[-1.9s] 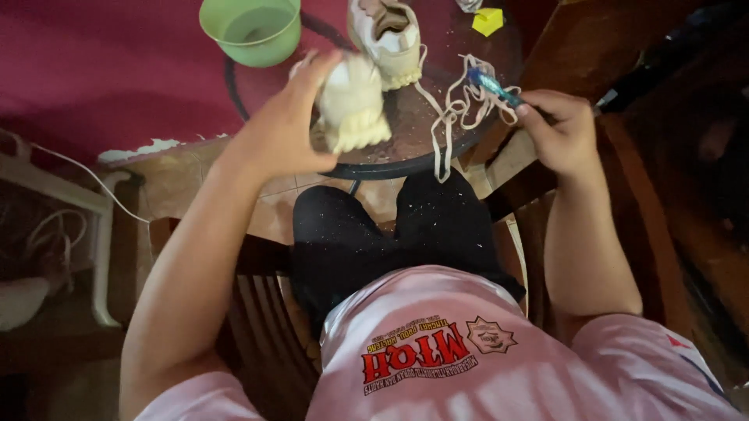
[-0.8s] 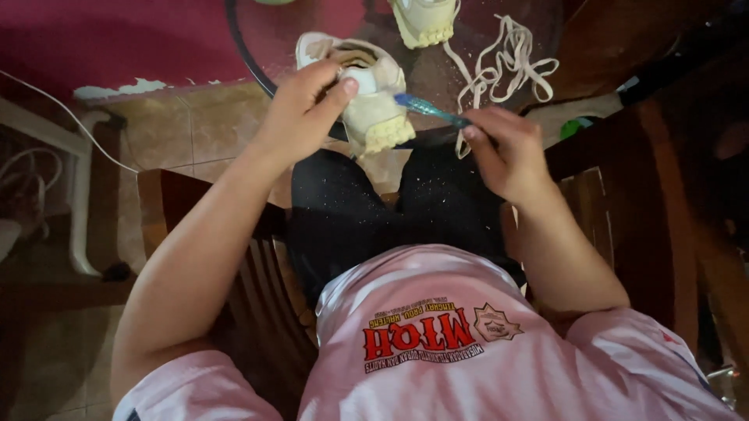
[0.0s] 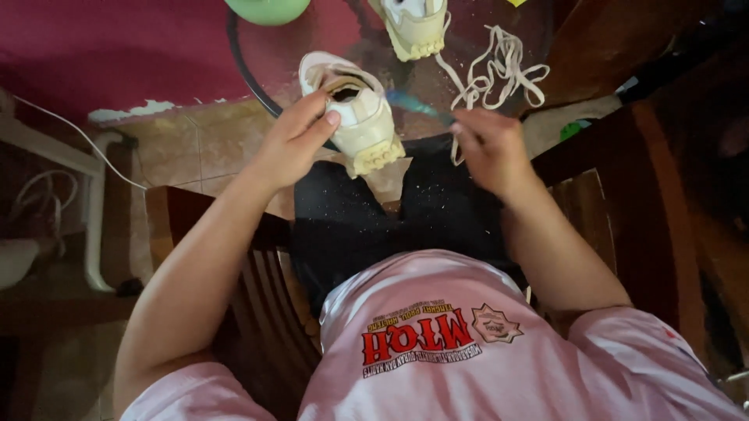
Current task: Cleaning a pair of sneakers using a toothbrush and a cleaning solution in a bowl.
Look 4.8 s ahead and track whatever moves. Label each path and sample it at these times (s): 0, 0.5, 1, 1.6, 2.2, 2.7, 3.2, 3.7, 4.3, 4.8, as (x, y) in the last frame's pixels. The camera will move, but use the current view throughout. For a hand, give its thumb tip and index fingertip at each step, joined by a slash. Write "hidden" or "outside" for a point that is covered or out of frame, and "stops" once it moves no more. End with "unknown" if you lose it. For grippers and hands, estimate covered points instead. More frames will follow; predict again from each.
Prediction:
white and beige sneaker: (352, 111) (345, 112) (347, 112) (356, 108) (363, 112) (361, 112) (341, 115) (333, 113) (344, 118) (346, 110)
blue toothbrush: (426, 110) (421, 117) (392, 152) (389, 164) (401, 163) (387, 160) (375, 152) (379, 143) (381, 129) (348, 172)
left hand: (333, 113)/(330, 125) (341, 116)/(323, 121) (315, 105)/(315, 123) (344, 110)/(337, 122) (370, 121)/(349, 140) (356, 119)/(348, 132) (324, 119)/(312, 134) (310, 127)/(291, 135) (314, 129)/(302, 139) (304, 130)/(298, 130)
right hand: (448, 128)/(442, 120) (447, 137)/(440, 131) (420, 167)/(417, 153) (423, 166)/(423, 157) (451, 152)/(452, 164) (438, 152)/(438, 158) (414, 161)/(406, 151) (402, 156)/(391, 141) (403, 150)/(397, 143) (382, 168)/(375, 159)

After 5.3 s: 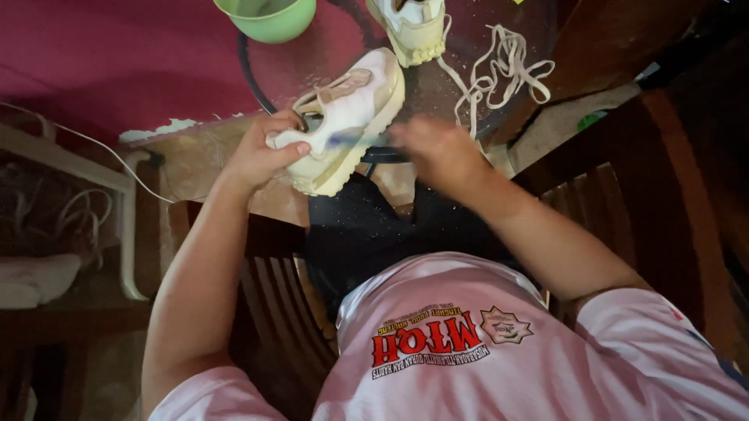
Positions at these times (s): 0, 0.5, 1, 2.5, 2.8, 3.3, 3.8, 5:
blue toothbrush: (366, 140) (393, 141) (434, 122) (426, 102) (399, 114) (384, 152) (427, 121) (436, 112)
left hand: (314, 149)/(298, 151) (316, 150)/(298, 150) (326, 161)/(305, 139) (299, 126)/(278, 96) (305, 127)/(283, 98) (310, 131)/(288, 99) (304, 135)/(284, 97) (302, 142)/(281, 89)
right hand: (405, 143)/(394, 140) (416, 145)/(412, 144) (455, 132)/(450, 123) (454, 125)/(442, 110) (427, 137)/(415, 124) (415, 155)/(411, 146) (448, 127)/(448, 121) (468, 116)/(475, 114)

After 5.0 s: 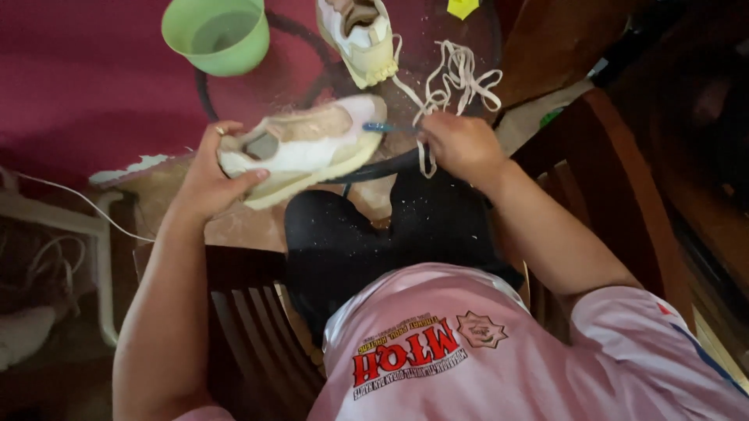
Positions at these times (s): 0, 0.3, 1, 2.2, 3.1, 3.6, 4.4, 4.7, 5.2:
white and beige sneaker: (304, 149) (303, 140) (310, 130) (322, 124) (323, 118) (353, 128) (347, 133) stops
blue toothbrush: (397, 129) (430, 89) (397, 94) (421, 145) (419, 123) (384, 181) (402, 135) (392, 142) (399, 132)
left hand: (267, 173)/(240, 124) (250, 168)/(224, 106) (352, 179)/(321, 115) (348, 142)/(330, 114) (384, 199)/(375, 146) (368, 206)/(360, 157) (349, 219)/(330, 165) stops
right hand: (427, 131)/(434, 128) (452, 104)/(452, 100) (427, 99)/(416, 94) (450, 135)/(436, 136) (446, 123)/(436, 119) (419, 173)/(405, 171) (426, 148)/(421, 144) (414, 152)/(413, 152) (420, 145)/(416, 143)

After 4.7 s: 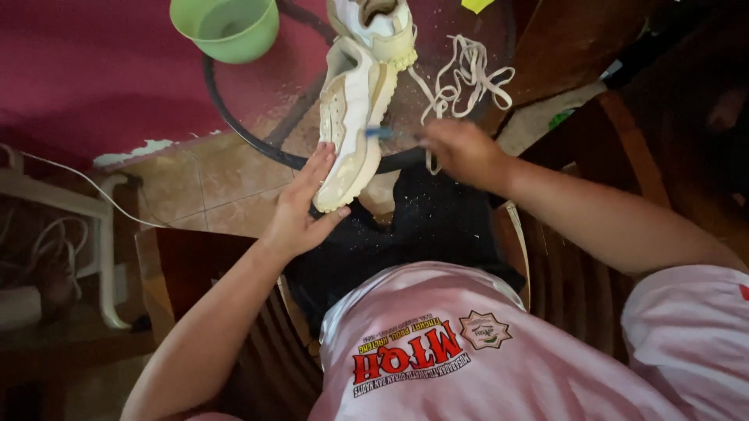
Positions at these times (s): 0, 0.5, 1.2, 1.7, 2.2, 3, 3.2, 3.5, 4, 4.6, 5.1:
white and beige sneaker: (352, 123) (351, 126) (329, 114) (331, 112) (329, 116) (324, 126) stops
blue toothbrush: (399, 133) (407, 124) (366, 132) (372, 119) (354, 135) (376, 116) (370, 131) (385, 111) (409, 93) (402, 107) (367, 147)
left hand: (352, 209)/(334, 153) (349, 209)/(333, 159) (327, 190)/(297, 136) (313, 186)/(298, 140) (299, 187)/(290, 136) (281, 190)/(278, 147) (276, 186)/(274, 145) (273, 179)/(272, 141) (278, 185)/(273, 140) stops
right hand: (422, 146)/(421, 145) (428, 138)/(424, 136) (394, 143)/(381, 132) (393, 143)/(383, 131) (382, 151)/(370, 137) (413, 117)/(402, 111) (413, 116)/(396, 115) (421, 100)/(402, 93) (445, 110)/(435, 98) (436, 130)/(427, 123) (402, 167)/(391, 159)

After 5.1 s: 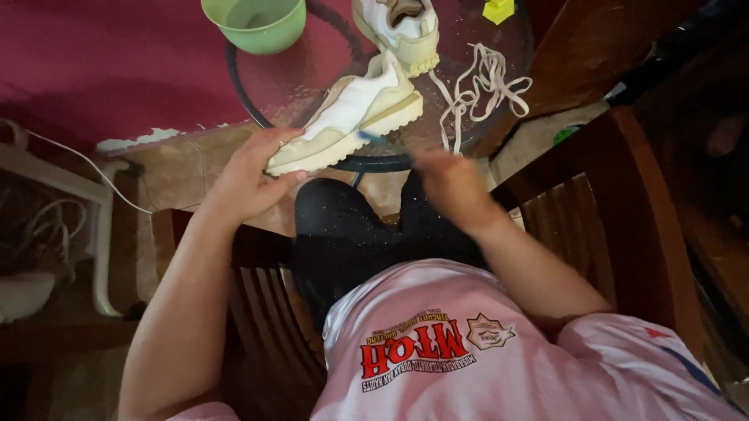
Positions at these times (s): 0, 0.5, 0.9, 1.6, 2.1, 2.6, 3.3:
blue toothbrush: (387, 145) (424, 115) (412, 109) (435, 76) (441, 97) (440, 103) (439, 117)
left hand: (305, 179)/(303, 132) (302, 176)/(303, 133) (297, 172)/(300, 134) (293, 161)/(294, 124) (295, 176)/(296, 134) (305, 195)/(309, 152) (299, 180)/(310, 148)
right hand: (420, 167)/(409, 159) (462, 135)/(450, 125) (456, 98)/(434, 97) (468, 80)/(450, 70) (474, 110)/(463, 97) (453, 132)/(449, 119) (445, 145)/(443, 138)

